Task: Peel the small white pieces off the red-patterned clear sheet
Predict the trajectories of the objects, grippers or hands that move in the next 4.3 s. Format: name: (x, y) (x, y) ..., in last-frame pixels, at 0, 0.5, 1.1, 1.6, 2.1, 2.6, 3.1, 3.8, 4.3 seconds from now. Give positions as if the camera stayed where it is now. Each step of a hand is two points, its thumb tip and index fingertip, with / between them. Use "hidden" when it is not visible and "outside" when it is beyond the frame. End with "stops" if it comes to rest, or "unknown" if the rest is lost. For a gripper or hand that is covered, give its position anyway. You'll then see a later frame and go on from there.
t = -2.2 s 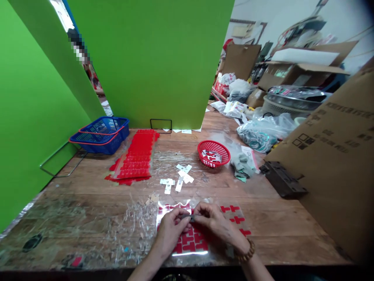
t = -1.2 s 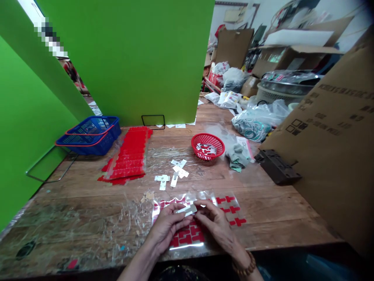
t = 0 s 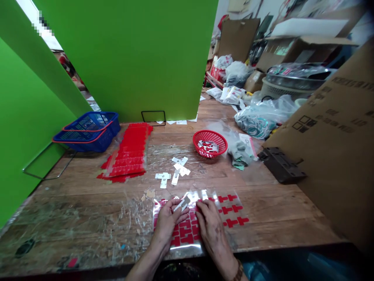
small white rectangular piece: (182, 205) (182, 205) (181, 205) (185, 212) (189, 215) (189, 216) (189, 215) stops
left hand: (185, 205)/(182, 201) (185, 206)/(182, 201) (184, 205)/(182, 200) (188, 214)/(185, 207) (192, 217)/(190, 210) (193, 217)/(191, 211) (195, 216)/(191, 211) (193, 214)/(188, 209) (193, 214)/(188, 210)
right hand: (200, 211)/(195, 205) (200, 210)/(197, 201) (196, 214)/(197, 220) (201, 214)/(203, 217) (202, 218)/(202, 224) (202, 219)/(201, 223) (201, 219)/(200, 224) (200, 216)/(199, 221) (199, 212)/(199, 217)

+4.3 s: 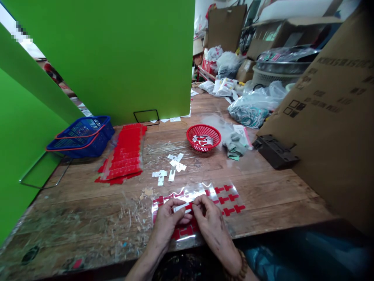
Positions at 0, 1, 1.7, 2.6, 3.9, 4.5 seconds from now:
small white rectangular piece: (183, 208) (181, 209) (180, 211) (202, 144) hidden hidden
small white rectangular piece: (159, 174) (159, 174) (159, 174) (159, 174) (176, 201) (186, 219)
left hand: (189, 207)/(185, 204) (186, 207)/(182, 205) (188, 206)/(184, 207) (178, 203)/(175, 201) (172, 198)/(178, 200) (185, 217)/(179, 209)
right hand: (195, 205)/(195, 209) (197, 203)/(197, 198) (189, 202)/(191, 211) (192, 153)/(196, 146) (177, 200)/(177, 202) (194, 227)/(194, 218)

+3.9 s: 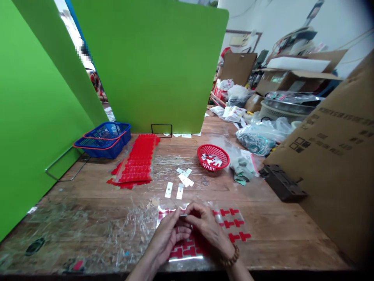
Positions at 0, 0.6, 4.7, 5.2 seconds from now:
small white rectangular piece: (183, 215) (192, 236) (197, 239) (197, 239)
left hand: (182, 211)/(186, 214) (193, 232)/(187, 224) outside outside
right hand: (187, 214)/(186, 216) (203, 245)/(202, 236) unknown

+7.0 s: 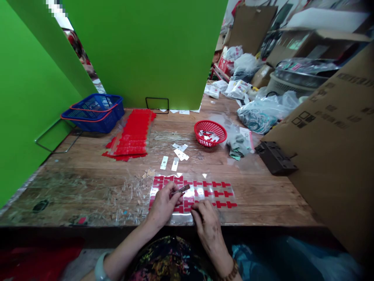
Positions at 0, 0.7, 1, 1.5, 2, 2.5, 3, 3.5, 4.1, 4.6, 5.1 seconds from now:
small white rectangular piece: (181, 190) (182, 195) (182, 195) (182, 195) (183, 194) (183, 202) (182, 207) (182, 207) (182, 206) (181, 203) (181, 199)
red T-shaped sticker: hidden hidden hidden hidden (186, 217) (190, 206) (185, 209) (185, 209) (185, 208) (185, 206) (184, 202)
left hand: (181, 192)/(179, 195) (187, 195)/(183, 194) (187, 195)/(184, 194) (186, 194)/(184, 193) (185, 194)/(183, 192) (182, 201)/(182, 198) (185, 206)/(184, 204) (184, 206)/(184, 203) (183, 205)/(184, 203) (186, 206)/(183, 204) (185, 202)/(183, 198)
right hand: (196, 210)/(191, 210) (196, 213)/(192, 207) (195, 211)/(191, 214) (196, 210)/(192, 212) (195, 217)/(194, 222) (197, 207)/(198, 212) (192, 209)/(193, 214) (192, 209)/(192, 214) (192, 208)/(191, 213) (191, 208)/(190, 213) (190, 206)/(189, 209)

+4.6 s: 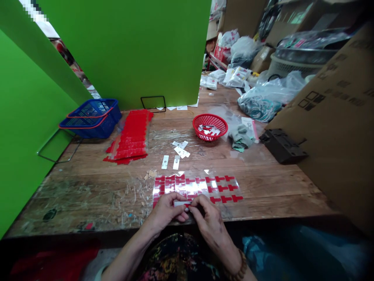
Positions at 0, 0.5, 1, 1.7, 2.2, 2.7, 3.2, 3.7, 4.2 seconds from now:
left hand: (189, 205)/(186, 202) (188, 201)/(186, 197) (186, 201)/(185, 195) (187, 202)/(184, 197) (186, 201)/(183, 197) (181, 200)/(179, 195) (182, 202)/(180, 196) (183, 202)/(182, 197) (182, 197)/(181, 197)
right hand: (195, 207)/(194, 211) (194, 205)/(192, 207) (196, 200)/(193, 204) (196, 202)/(192, 204) (194, 202)/(190, 204) (199, 197)/(197, 194) (186, 201)/(185, 199) (190, 196)/(188, 205) (186, 197)/(187, 205)

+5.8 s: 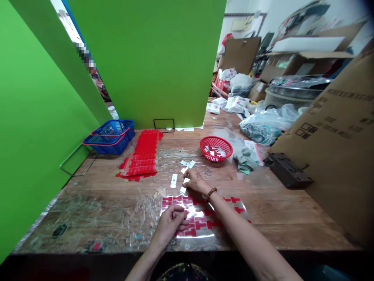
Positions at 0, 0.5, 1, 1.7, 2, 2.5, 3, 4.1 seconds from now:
small white rectangular piece: (184, 186) (188, 205) (189, 210) (189, 211) (189, 212) (189, 211) (189, 211) (194, 217)
left hand: (186, 211)/(184, 210) (191, 209)/(188, 205) (192, 208)/(187, 210) (192, 209)/(188, 211) (192, 208)/(188, 211) (192, 209)/(188, 210) (192, 209)/(188, 211) (193, 215)/(194, 212)
right hand: (186, 184)/(185, 178) (196, 198)/(197, 199) (209, 217)/(205, 215) (209, 218)/(206, 219) (209, 220)/(204, 218) (208, 218)/(206, 216) (206, 221)/(207, 225) (206, 219)/(209, 221)

